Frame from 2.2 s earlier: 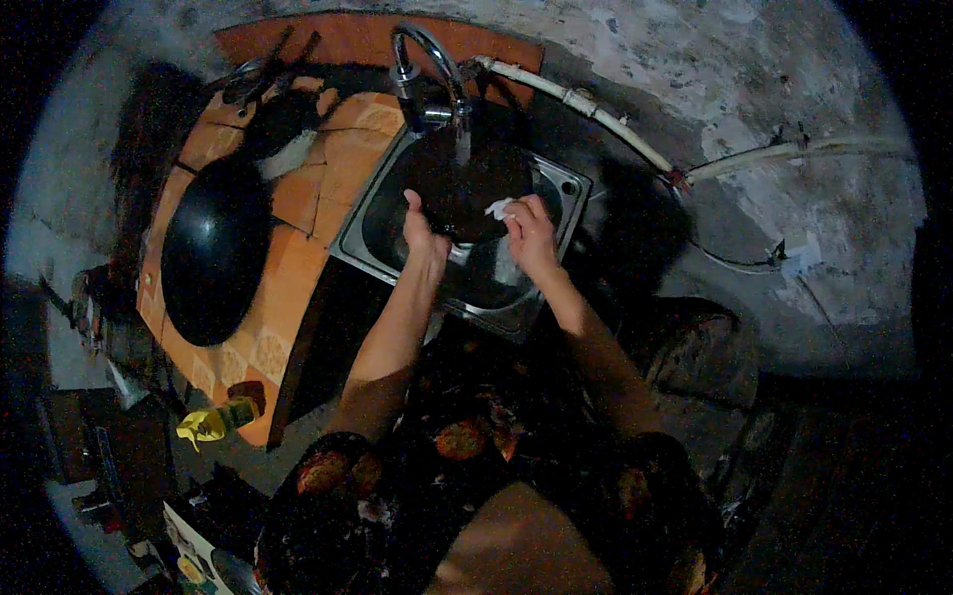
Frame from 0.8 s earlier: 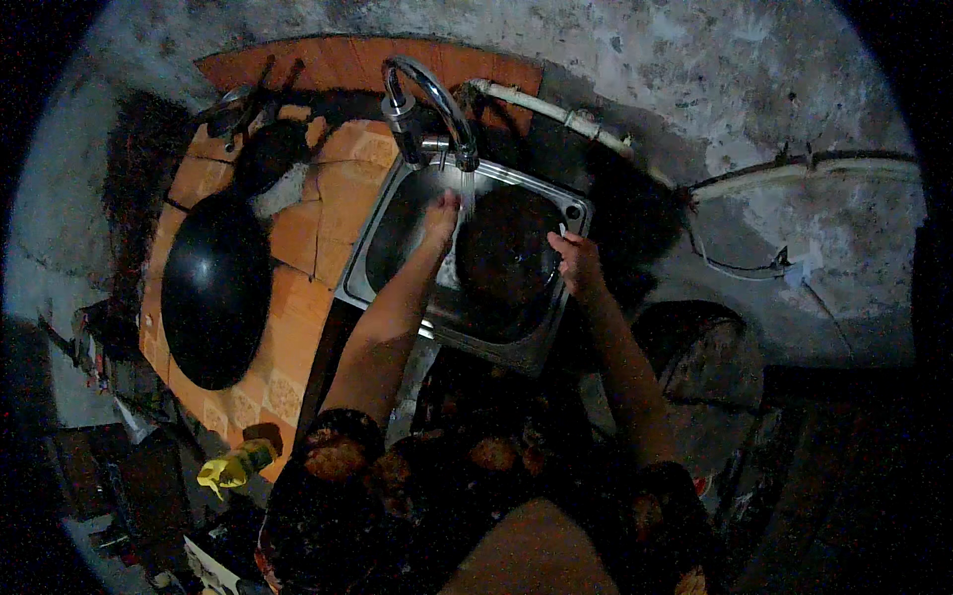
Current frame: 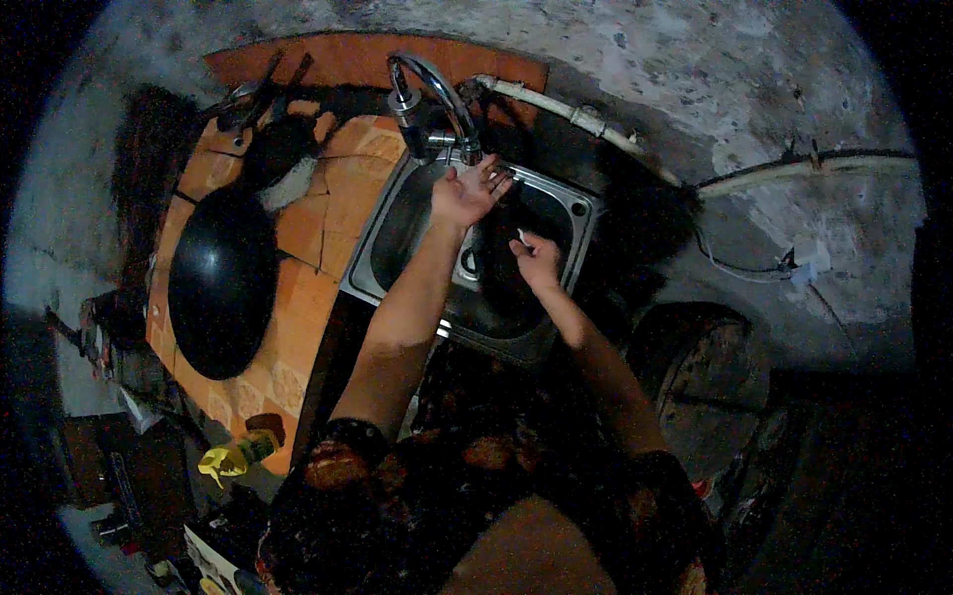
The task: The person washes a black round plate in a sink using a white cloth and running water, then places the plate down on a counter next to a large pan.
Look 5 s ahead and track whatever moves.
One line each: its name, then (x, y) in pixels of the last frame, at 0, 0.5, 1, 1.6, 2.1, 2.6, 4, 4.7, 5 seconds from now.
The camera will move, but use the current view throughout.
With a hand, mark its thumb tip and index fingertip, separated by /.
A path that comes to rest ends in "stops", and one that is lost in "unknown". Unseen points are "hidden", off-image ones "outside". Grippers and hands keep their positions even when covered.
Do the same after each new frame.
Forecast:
black round plate: (506, 265) (473, 262) (478, 256) (481, 253) (472, 229) (480, 240) (462, 232) (496, 230) (487, 248)
white cloth: (521, 237) (477, 240) (500, 229) (482, 225) (470, 279) (472, 234) (517, 233) (505, 230) (449, 208)
left hand: (450, 164)/(492, 156) (479, 214)/(490, 221) (486, 244)/(491, 233) (462, 232)/(481, 221) (463, 279)/(469, 266) (469, 240)/(466, 228) (496, 231)/(503, 223) (485, 235)/(489, 226) (440, 214)/(441, 207)
right hand: (510, 243)/(516, 238) (476, 249)/(471, 237) (495, 235)/(513, 216) (524, 243)/(513, 267) (495, 259)/(488, 261) (507, 265)/(499, 262) (516, 289)/(502, 280) (515, 283)/(511, 273) (519, 284)/(508, 273)

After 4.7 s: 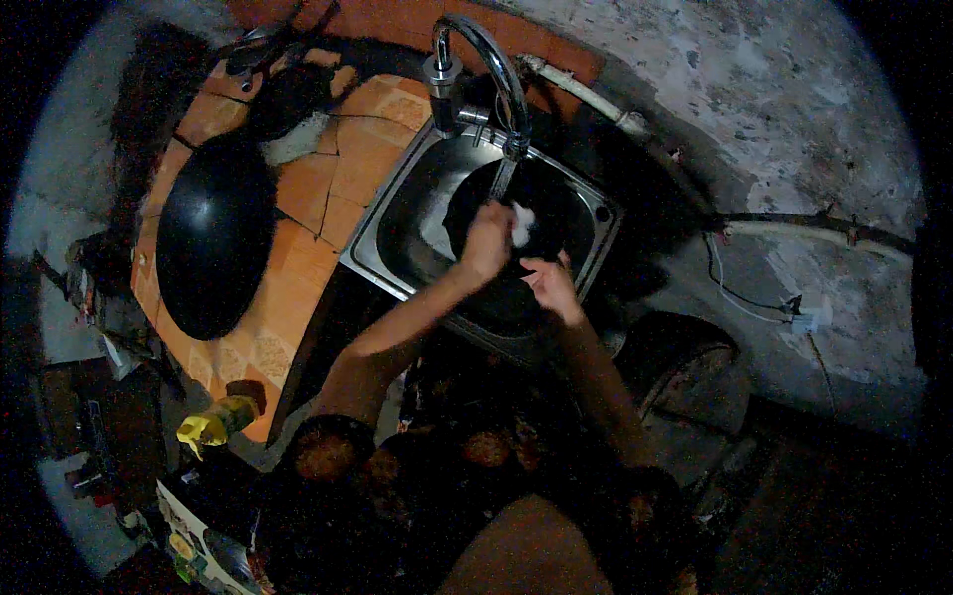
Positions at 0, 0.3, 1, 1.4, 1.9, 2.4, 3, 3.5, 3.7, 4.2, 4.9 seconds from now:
black round plate: (508, 217) (497, 236) (497, 237) (489, 209) (502, 217) (495, 231) (476, 212) (462, 205) (473, 225) (458, 218) (454, 206)
white cloth: (521, 223) (465, 191) (507, 207) (525, 232) (498, 242) (498, 242) (468, 231) (448, 229) (451, 169) (464, 220) (508, 225)
left hand: (499, 224)/(504, 216) (454, 195)/(455, 187) (484, 209)/(489, 195) (502, 231)/(511, 219) (483, 175)/(465, 168) (445, 226)/(439, 217) (455, 259)/(446, 241) (451, 254)/(443, 248) (455, 262)/(446, 255) (446, 250)/(435, 244) (437, 252)/(427, 244)
right hand: (520, 275)/(517, 264) (525, 279)/(516, 265) (518, 279)/(509, 267) (521, 275)/(514, 263) (551, 246)/(545, 256) (537, 207)/(531, 188) (472, 233)/(466, 225) (462, 230)/(456, 222) (463, 179)/(462, 169) (475, 227)/(470, 220) (515, 239)/(504, 236)

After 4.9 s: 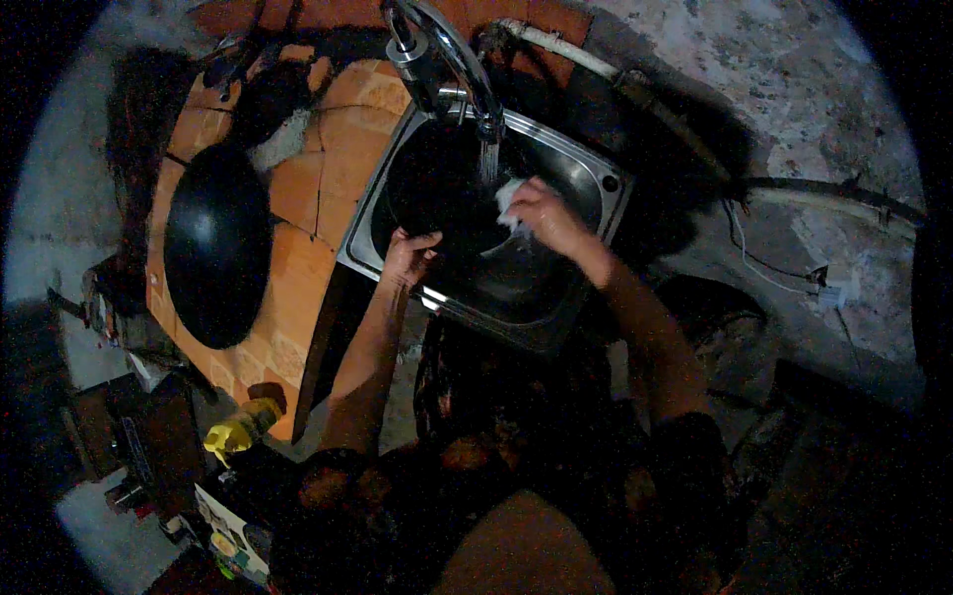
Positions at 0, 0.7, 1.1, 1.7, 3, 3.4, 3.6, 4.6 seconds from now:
black round plate: (453, 187) (427, 197) (410, 212) (430, 215) (522, 221) (498, 214) (510, 205) (518, 205)
white cloth: (511, 204) (510, 208) (478, 170) (475, 184) hidden hidden hidden hidden
left hand: (439, 237)/(427, 230) (406, 248)/(401, 236) (390, 258)/(383, 235) (407, 249)/(406, 236) (467, 136)/(490, 129) (497, 133)/(500, 134) (482, 125)/(494, 125) (477, 132)/(482, 129)
right hand: (520, 218)/(507, 216) (524, 200)/(520, 188) (504, 163)/(480, 156) (500, 156)/(471, 160) (538, 238)/(518, 235) (525, 254)/(513, 248) (559, 252)/(545, 242) (562, 247)/(556, 225)

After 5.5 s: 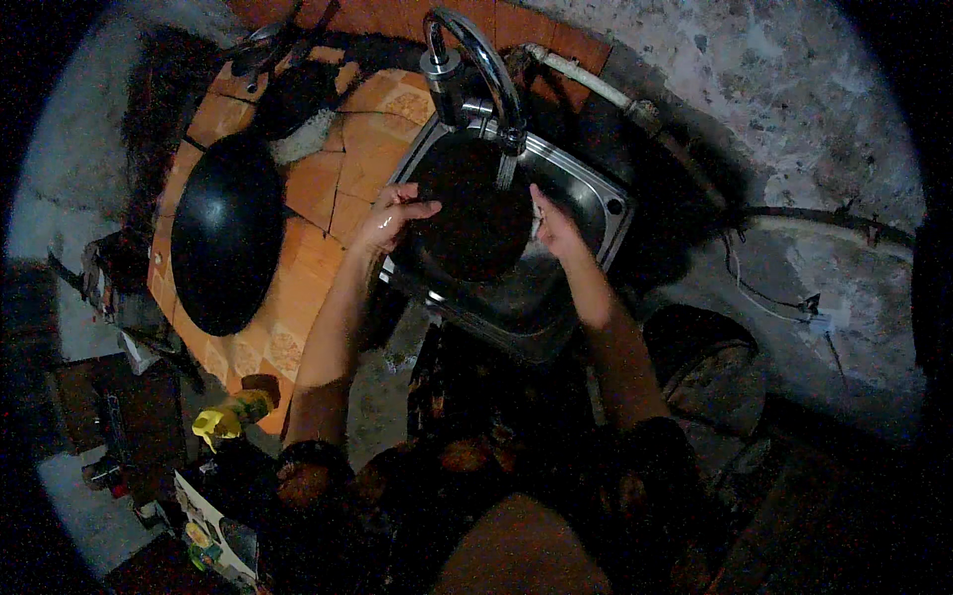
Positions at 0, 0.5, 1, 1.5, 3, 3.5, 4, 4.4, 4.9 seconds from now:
black round plate: (469, 211) (429, 215) (439, 238) (447, 242) (443, 240) (431, 241) (450, 249) (460, 258) (466, 253)
white cloth: (536, 217) (500, 182) (492, 177) (490, 181) hidden (524, 216) (543, 223) (562, 231) (554, 204)
left hand: (431, 205)/(421, 194) (402, 229)/(393, 228) (420, 247)/(391, 258) (425, 253)/(407, 269) (420, 259)/(418, 252) (405, 259)/(405, 251) (419, 260)/(418, 256) (427, 279)/(424, 267) (432, 280)/(429, 266)
right hand: (532, 200)/(529, 201) (510, 177)/(503, 172) (506, 165)/(492, 160) (505, 165)/(485, 152) (521, 173)/(525, 202) (533, 205)/(517, 204) (559, 209)/(548, 195) (588, 213)/(559, 203) (575, 205)/(559, 186)

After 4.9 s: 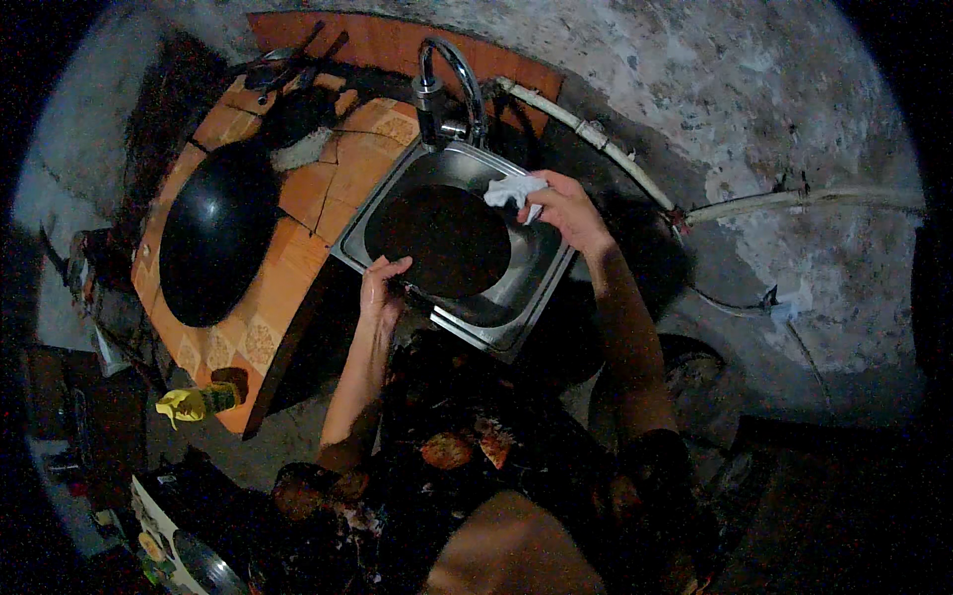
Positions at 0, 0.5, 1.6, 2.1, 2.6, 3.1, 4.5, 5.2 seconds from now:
black round plate: (438, 241) (436, 242) (445, 244) (446, 243) (453, 238) (451, 227) (439, 215) (468, 239)
white cloth: (514, 193) (515, 189) (494, 193) (428, 184) (462, 179) (475, 186) (476, 228) (480, 185)
left hand: (407, 262)/(405, 252) (405, 262)/(404, 251) (405, 275)/(400, 264) (420, 274)/(422, 256) (413, 265)/(413, 248) (412, 258)/(414, 241) (416, 253)/(411, 244) (425, 262)/(428, 246)
right hand: (531, 193)/(518, 180) (547, 179)/(531, 172) (523, 168)/(506, 168) (434, 195)/(431, 182) (470, 178)/(467, 178) (478, 198)/(478, 192) (492, 233)/(492, 234) (485, 181)/(487, 181)

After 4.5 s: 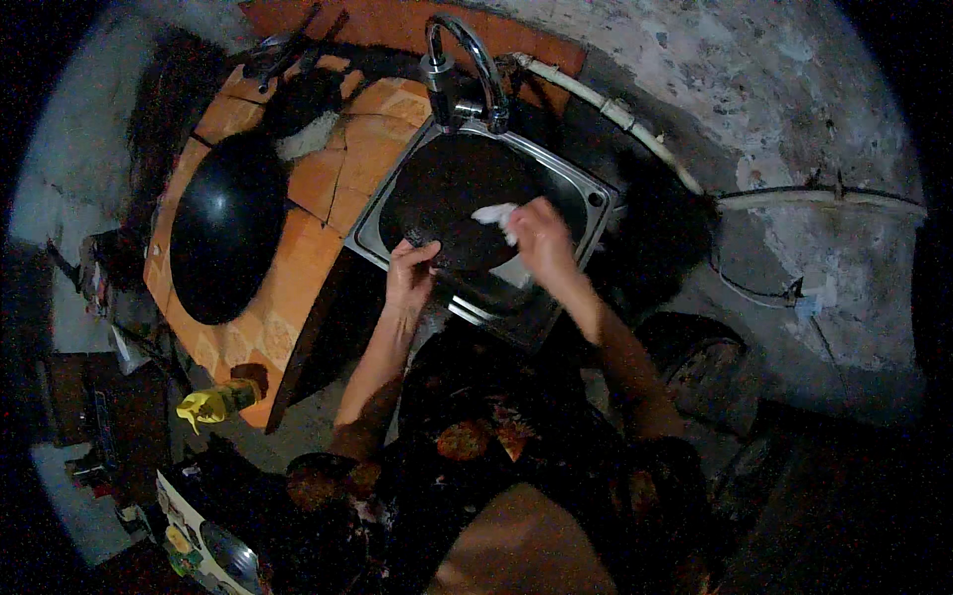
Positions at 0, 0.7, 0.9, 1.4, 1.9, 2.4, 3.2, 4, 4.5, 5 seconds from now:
black round plate: (457, 204) (489, 231) (486, 225) (483, 218) (469, 213) (470, 202) (511, 214) (530, 231) (505, 236) (487, 239)
white cloth: (497, 217) (500, 170) (505, 189) (493, 191) (462, 193) (527, 228) (519, 185) hidden hidden hidden
left hand: (434, 245)/(429, 236) (444, 256)/(447, 239) (443, 247)/(445, 230) (435, 230)/(436, 214) (436, 215)/(442, 216) (427, 228)/(428, 222) (467, 213)/(470, 219) (507, 238)/(507, 238) (393, 205)/(454, 194) (357, 228)/(433, 203)
right hand: (514, 223)/(515, 223) (505, 165)/(507, 165) (506, 186)/(507, 184) (520, 192)/(514, 185) (470, 217)/(466, 213) (545, 238)/(543, 232) (536, 184)/(527, 182) (536, 238)/(534, 241) (569, 252)/(574, 238) (581, 251)/(563, 228)

